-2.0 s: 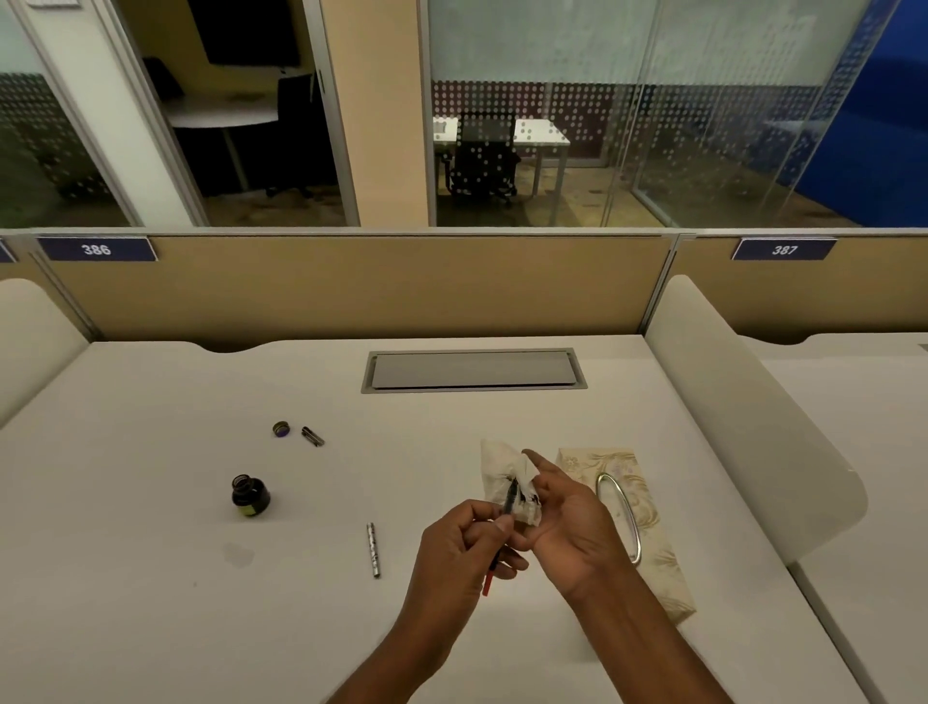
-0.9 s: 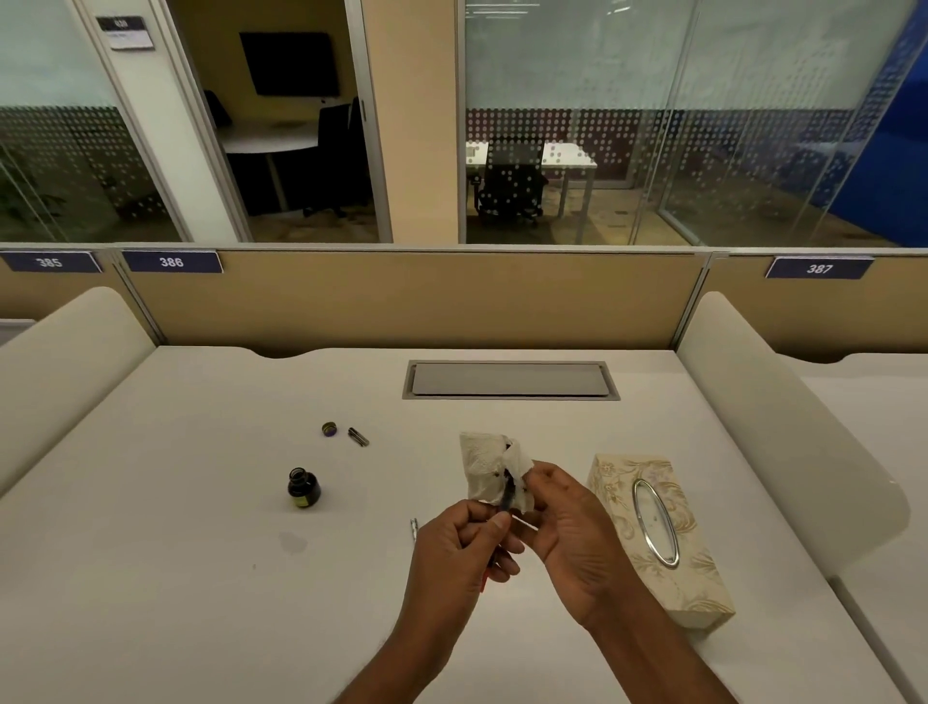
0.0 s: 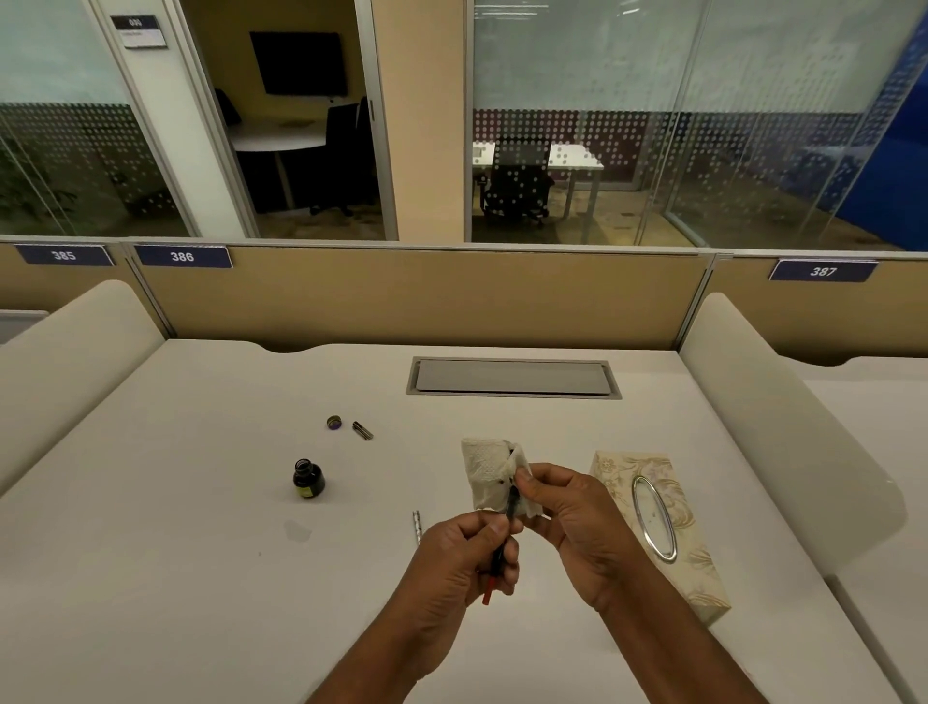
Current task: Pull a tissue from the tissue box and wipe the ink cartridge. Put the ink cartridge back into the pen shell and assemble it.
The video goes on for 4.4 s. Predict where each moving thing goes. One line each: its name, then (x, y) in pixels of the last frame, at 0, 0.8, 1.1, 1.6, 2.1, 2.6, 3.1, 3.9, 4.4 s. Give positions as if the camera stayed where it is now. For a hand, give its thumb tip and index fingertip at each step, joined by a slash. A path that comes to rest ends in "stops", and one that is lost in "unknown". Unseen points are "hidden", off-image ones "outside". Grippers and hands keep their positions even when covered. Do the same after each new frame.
white ink-stained tissue: (494, 473) (489, 494) (495, 497) (472, 503) (381, 518) (321, 535) (333, 544) (337, 550) (338, 541)
ink cartridge with black nib and red end: (502, 543) (496, 550) (490, 561) (424, 511) (340, 499) (307, 511) (328, 509) (329, 506) (330, 498)
silver patterned pen shell: (418, 528) (418, 528) (418, 528) (418, 528) (418, 528) (418, 528) (418, 528) (414, 530) (361, 522)
left hand: (505, 518)/(524, 533) (500, 534)/(514, 546) (495, 545)/(507, 556) (420, 505)/(433, 493) (339, 487)/(363, 472) (301, 490)/(328, 481) (327, 490)/(342, 485) (330, 495)/(345, 484) (329, 485)/(349, 477)
right hand: (516, 474)/(504, 477) (509, 490)/(504, 480) (512, 495)/(511, 483) (482, 506)/(483, 502) (382, 551)/(367, 541) (302, 576)/(285, 563) (324, 575)/(316, 564) (410, 537)/(419, 545) (362, 545)/(359, 545)

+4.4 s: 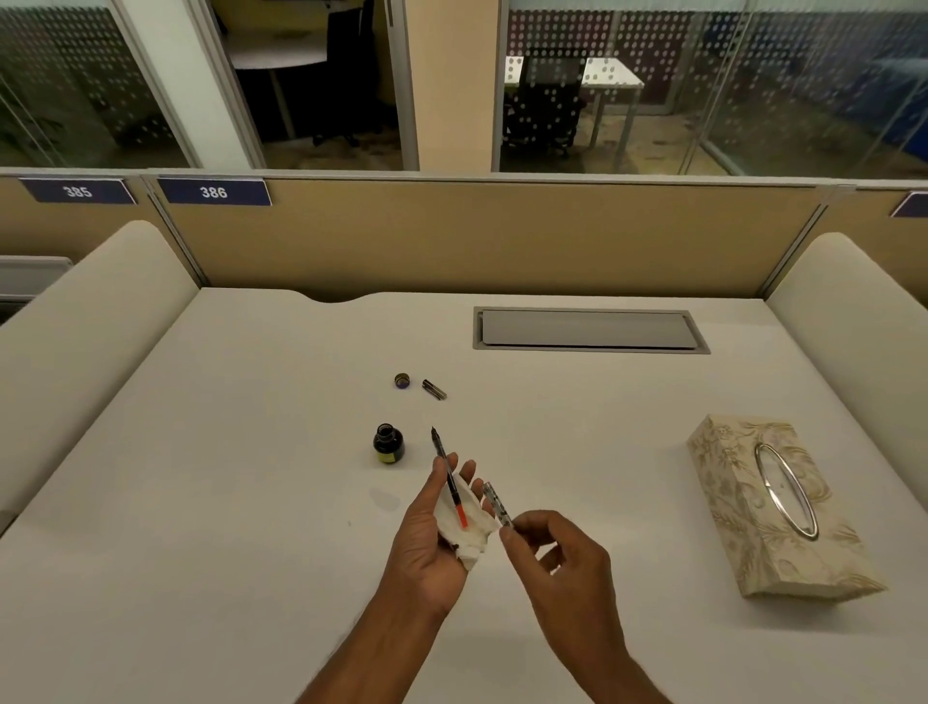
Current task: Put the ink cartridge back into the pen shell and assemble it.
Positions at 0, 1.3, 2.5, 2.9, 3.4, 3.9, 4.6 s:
white ink-stained tissue: (465, 525) (493, 524) (481, 536) (483, 548) (480, 551) stops
ink cartridge with black nib and red end: (450, 478) (486, 454) (485, 460) (487, 470) (486, 475) stops
silver patterned pen shell: (500, 509) (523, 497) (528, 492) (534, 497) (526, 500) (536, 511) (534, 514)
left hand: (448, 464)/(465, 453) (492, 459)/(503, 444) (478, 463)/(494, 448) (481, 476)/(493, 459) (479, 480)/(494, 464) (486, 482)/(498, 465) (486, 484)/(500, 469)
right hand: (507, 535)/(508, 537) (525, 515)/(526, 512) (536, 511)/(536, 499) (536, 515)/(541, 501) (542, 508)/(542, 498) (524, 513)/(524, 504) (514, 514)/(520, 507)

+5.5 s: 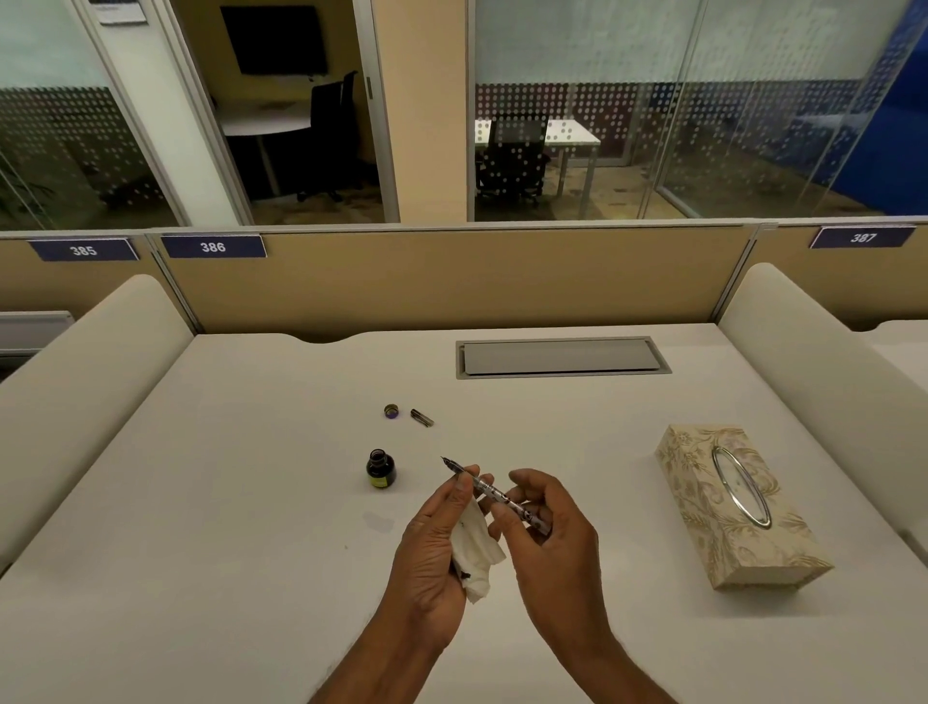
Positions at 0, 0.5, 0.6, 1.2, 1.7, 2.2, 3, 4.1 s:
ink cartridge with black nib and red end: (474, 480) (473, 483) (476, 486) (476, 488) (475, 493) (473, 490) (477, 499) (466, 509)
silver patterned pen shell: (513, 507) (511, 512) (514, 514) (512, 518) (511, 523) (507, 519) (499, 520) (484, 527)
left hand: (471, 484)/(485, 473) (473, 488)/(485, 476) (473, 489)/(487, 479) (475, 493)/(488, 485) (471, 491)/(483, 491) (475, 488)/(485, 487) (478, 496)/(488, 502) (460, 503)/(470, 491)
right hand: (500, 503)/(506, 481) (497, 507)/(496, 501) (497, 509)/(495, 513) (497, 511)/(497, 529) (497, 519)/(498, 521) (493, 520)/(492, 510) (496, 521)/(494, 516) (486, 524)/(486, 533)

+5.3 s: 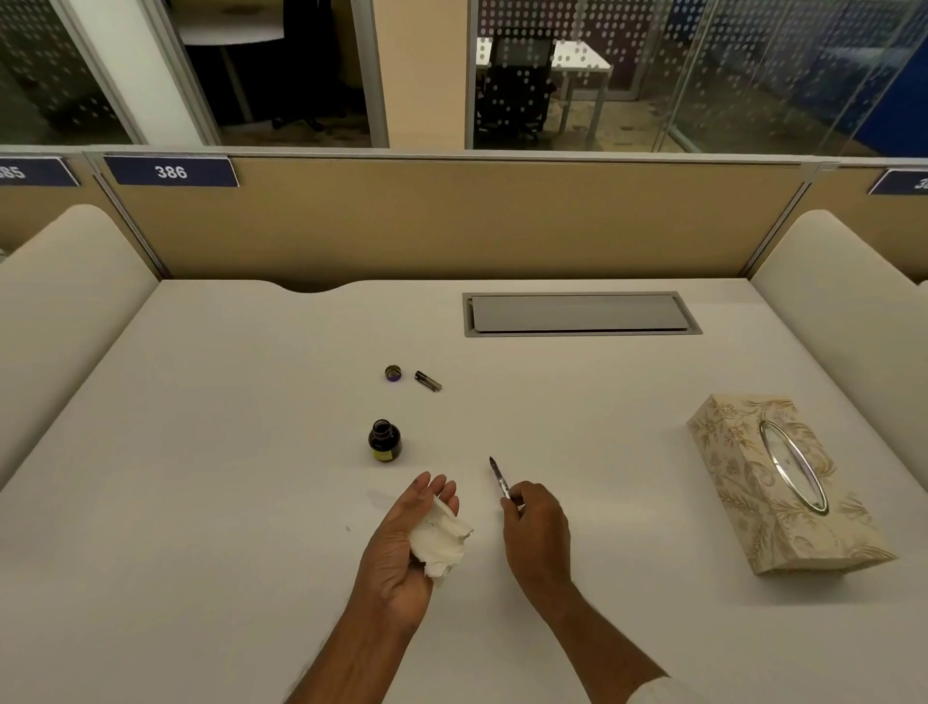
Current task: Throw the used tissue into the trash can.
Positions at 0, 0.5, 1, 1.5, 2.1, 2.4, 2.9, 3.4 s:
white ink-stained tissue: (439, 538) (436, 542) (422, 551) (427, 578) outside outside outside outside
left hand: (436, 494)/(440, 480) (431, 497)/(436, 483) (419, 504)/(424, 487) (423, 531)/(428, 501) outside outside outside outside
right hand: (510, 503)/(510, 510) (509, 509)/(513, 516) (506, 511)/(514, 509) (460, 563)/(452, 575) outside outside outside outside

